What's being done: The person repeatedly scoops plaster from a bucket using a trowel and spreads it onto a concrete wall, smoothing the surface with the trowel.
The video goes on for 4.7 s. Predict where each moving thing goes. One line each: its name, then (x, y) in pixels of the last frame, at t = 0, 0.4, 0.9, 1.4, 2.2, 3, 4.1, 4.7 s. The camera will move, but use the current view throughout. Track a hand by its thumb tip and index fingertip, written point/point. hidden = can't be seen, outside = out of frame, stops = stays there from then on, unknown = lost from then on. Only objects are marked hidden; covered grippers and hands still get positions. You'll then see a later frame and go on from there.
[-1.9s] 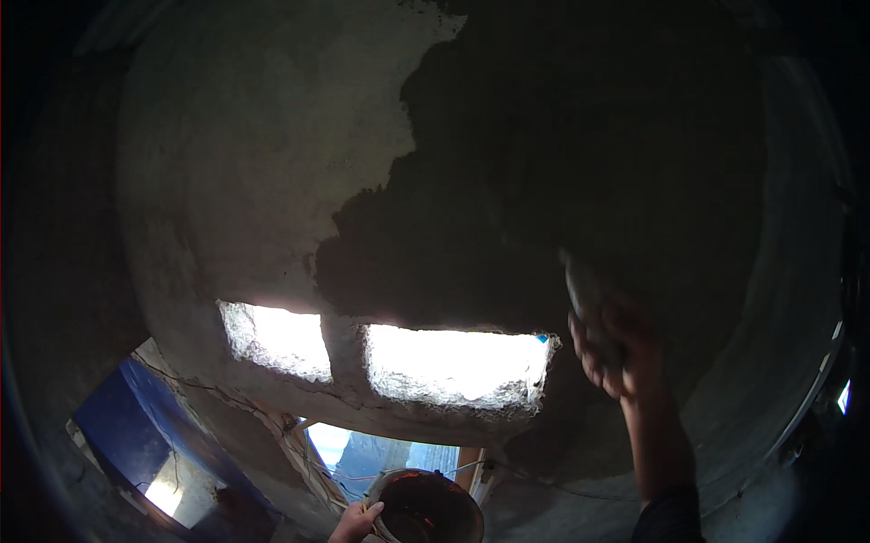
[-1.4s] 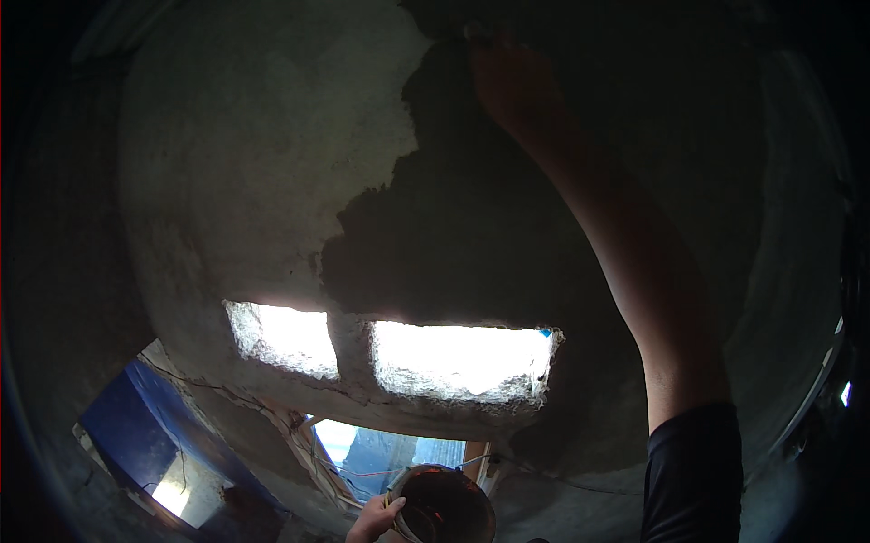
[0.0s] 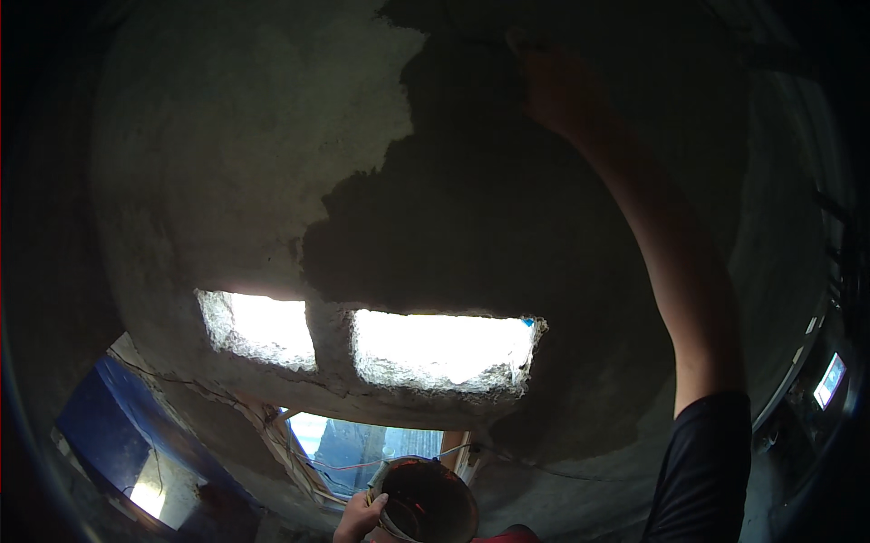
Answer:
metal plastering trowel: (496, 33) outside (369, 2) (396, 83) (338, 80) (566, 31) (374, 55) (417, 35)
right hand: (529, 78)/(521, 46) (536, 31)/(547, 22) (401, 46)/(405, 21) (440, 123)/(435, 96) (389, 116)/(375, 74) (583, 71)/(586, 48) (433, 76)/(423, 50) (459, 72)/(457, 43)

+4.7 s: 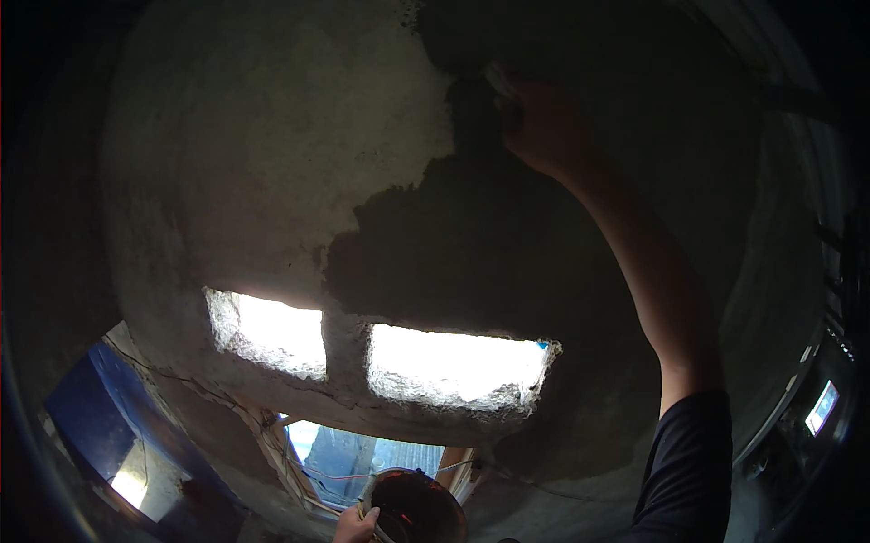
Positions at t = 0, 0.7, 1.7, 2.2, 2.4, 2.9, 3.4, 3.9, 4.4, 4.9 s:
plaster-coated orange bucket: (416, 509) (419, 511) (421, 522) (416, 510) (407, 503) (410, 515) (403, 518) (397, 517) (400, 518) (386, 517)
metal plastering trowel: (472, 57) (409, 117) (447, 51) (386, 310) (421, 444) (480, 505) (473, 520) (454, 528) (466, 538) (498, 527)
left hand: (376, 512)/(376, 513) (380, 510)/(380, 511) (382, 523)/(381, 523) (370, 514)/(364, 517) (368, 515)/(367, 517) (370, 509)/(371, 509) (361, 509)/(362, 504) (350, 508)/(352, 505) (354, 504)/(357, 503) (335, 514)/(337, 511)
right hand: (510, 100)/(508, 70) (468, 139)/(451, 106) (473, 80)/(478, 66) (431, 362)/(421, 331) (459, 479)/(449, 479) (508, 534)/(488, 540) (506, 542)/outside outside/(485, 529) outside/(496, 540) outside/(517, 539)

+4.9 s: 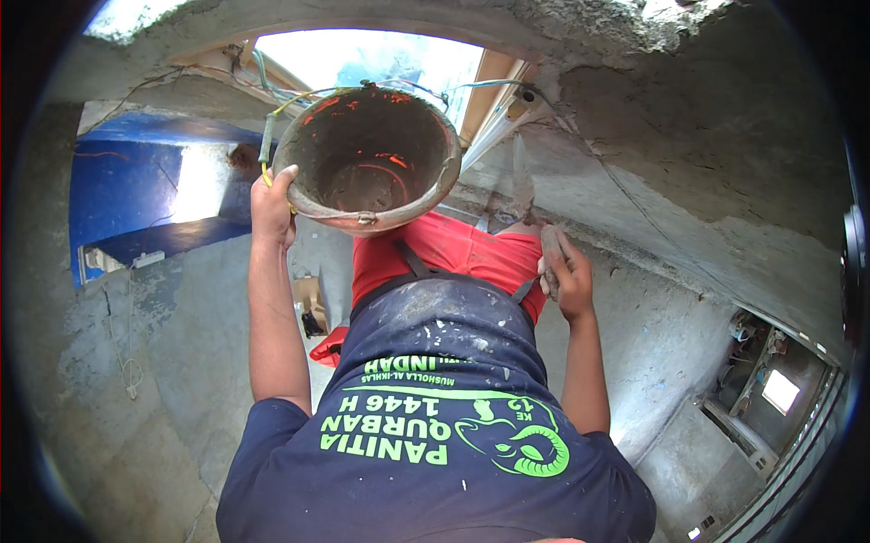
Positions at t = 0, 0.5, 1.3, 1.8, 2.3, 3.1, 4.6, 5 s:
plaster-coated orange bucket: (368, 159) (378, 163) (402, 174) (400, 160) (406, 160) (405, 146) (374, 161) (405, 182)
metal plastering trowel: (526, 204) (490, 163) (515, 179) (495, 232) outside hidden (481, 232) (504, 199)
left hand: (293, 168)/(299, 161) (306, 172)/(312, 158) (337, 171)/(346, 162) (342, 149)/(347, 149) (343, 164)/(341, 166) (348, 155)/(349, 152) (310, 168)/(318, 160) (347, 184)/(348, 183)
right hand: (547, 254)/(544, 233) (529, 205)/(523, 180) (578, 212)/(570, 175) (572, 240)/(544, 239) (763, 99)/(665, 53) unknown

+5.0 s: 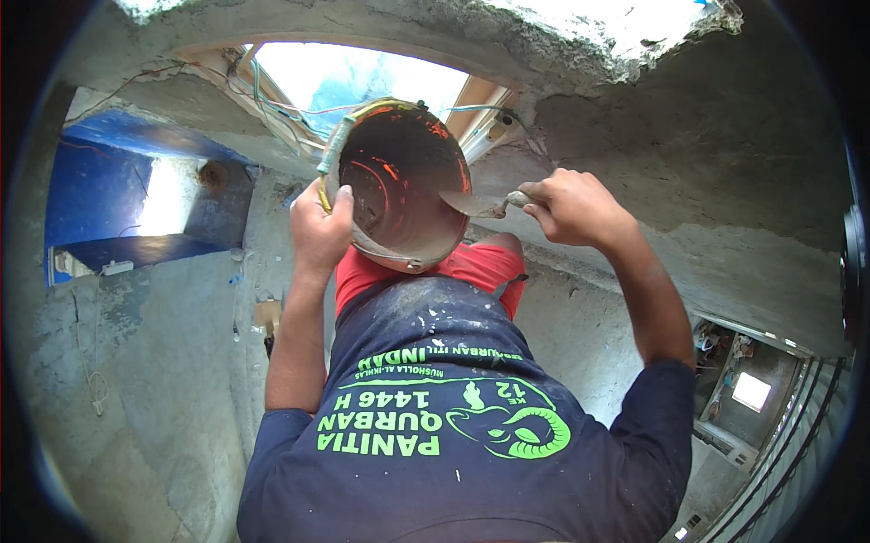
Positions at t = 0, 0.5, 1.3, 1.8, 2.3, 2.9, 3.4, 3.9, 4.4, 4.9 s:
plaster-coated orange bucket: (398, 186) (395, 172) (407, 167) (399, 165) (407, 169) (416, 176) (430, 179) (413, 169) (411, 169) (423, 180)
left hand: (346, 185)/(345, 185) (343, 173)/(342, 170) (353, 163)/(354, 160) (348, 162)/(350, 158) (358, 163)/(358, 159) (372, 167)/(371, 162) (382, 165)/(381, 160) (364, 167)/(359, 161) (358, 169)/(357, 162) (378, 172)/(374, 165)
right hand: (539, 209)/(533, 198) (553, 208)/(534, 226) unknown

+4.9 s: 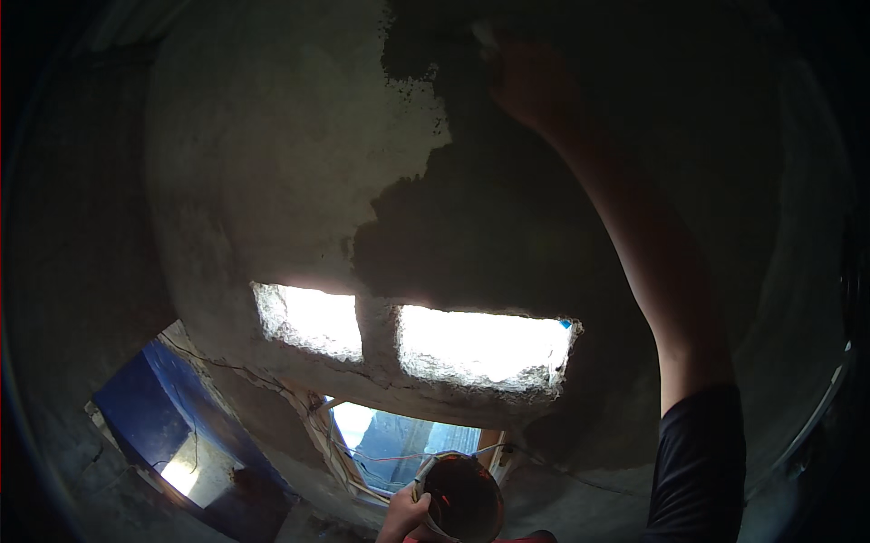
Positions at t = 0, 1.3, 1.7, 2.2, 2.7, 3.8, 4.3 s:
plaster-coated orange bucket: (459, 498) (424, 498) (405, 497) (422, 496) (447, 499) (433, 493) (431, 490)
metal plastering trowel: (457, 30) (486, 504) (487, 521) (506, 503) (510, 525) (456, 165) (435, 168)
left hand: (429, 495)/(425, 492) (379, 493)/(381, 488) (360, 488)/(361, 487) (376, 497)/(376, 490) (415, 493)/(414, 495) (395, 496)/(394, 496) (393, 494)/(393, 494)
right hand: (492, 65)/(493, 43) (520, 530)/(512, 516) (523, 542)/(518, 525) (541, 515)/(538, 501) (554, 512)/(546, 513) (505, 215)/(496, 204) (486, 208)/(472, 175)

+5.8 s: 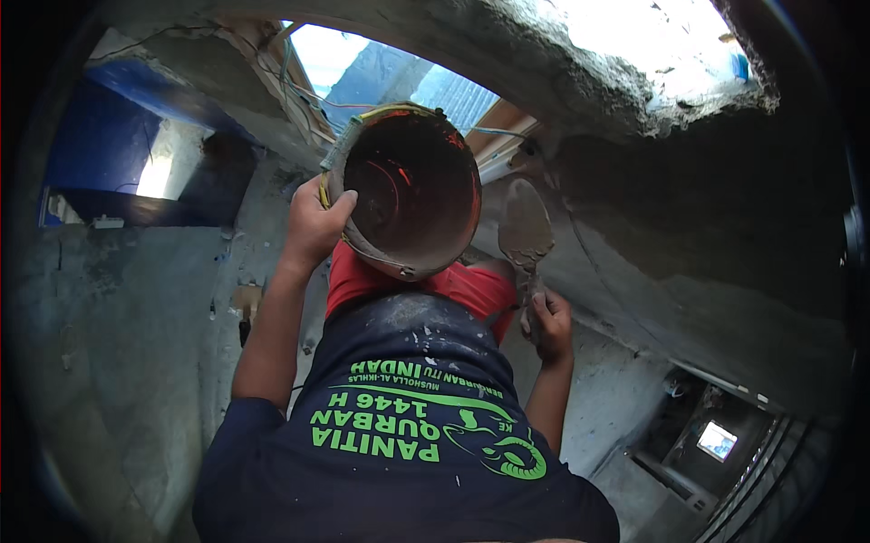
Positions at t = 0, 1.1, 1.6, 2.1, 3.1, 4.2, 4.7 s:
plaster-coated orange bucket: (405, 193) (419, 203) (420, 200) (410, 199) (427, 193) stops
metal plastering trowel: (526, 242) (415, 239) (396, 220) (525, 167) hidden hidden hidden
left hand: (353, 192)/(352, 194) (368, 214)/(367, 208) (365, 218)/(357, 225) (354, 205)/(351, 208) (387, 191)/(386, 185) (398, 196)/(397, 188) (390, 198)/(386, 192)
right hand: (537, 296)/(522, 294) (449, 233)/(454, 226) (444, 244)/(427, 235) (575, 243)/(547, 199) unknown

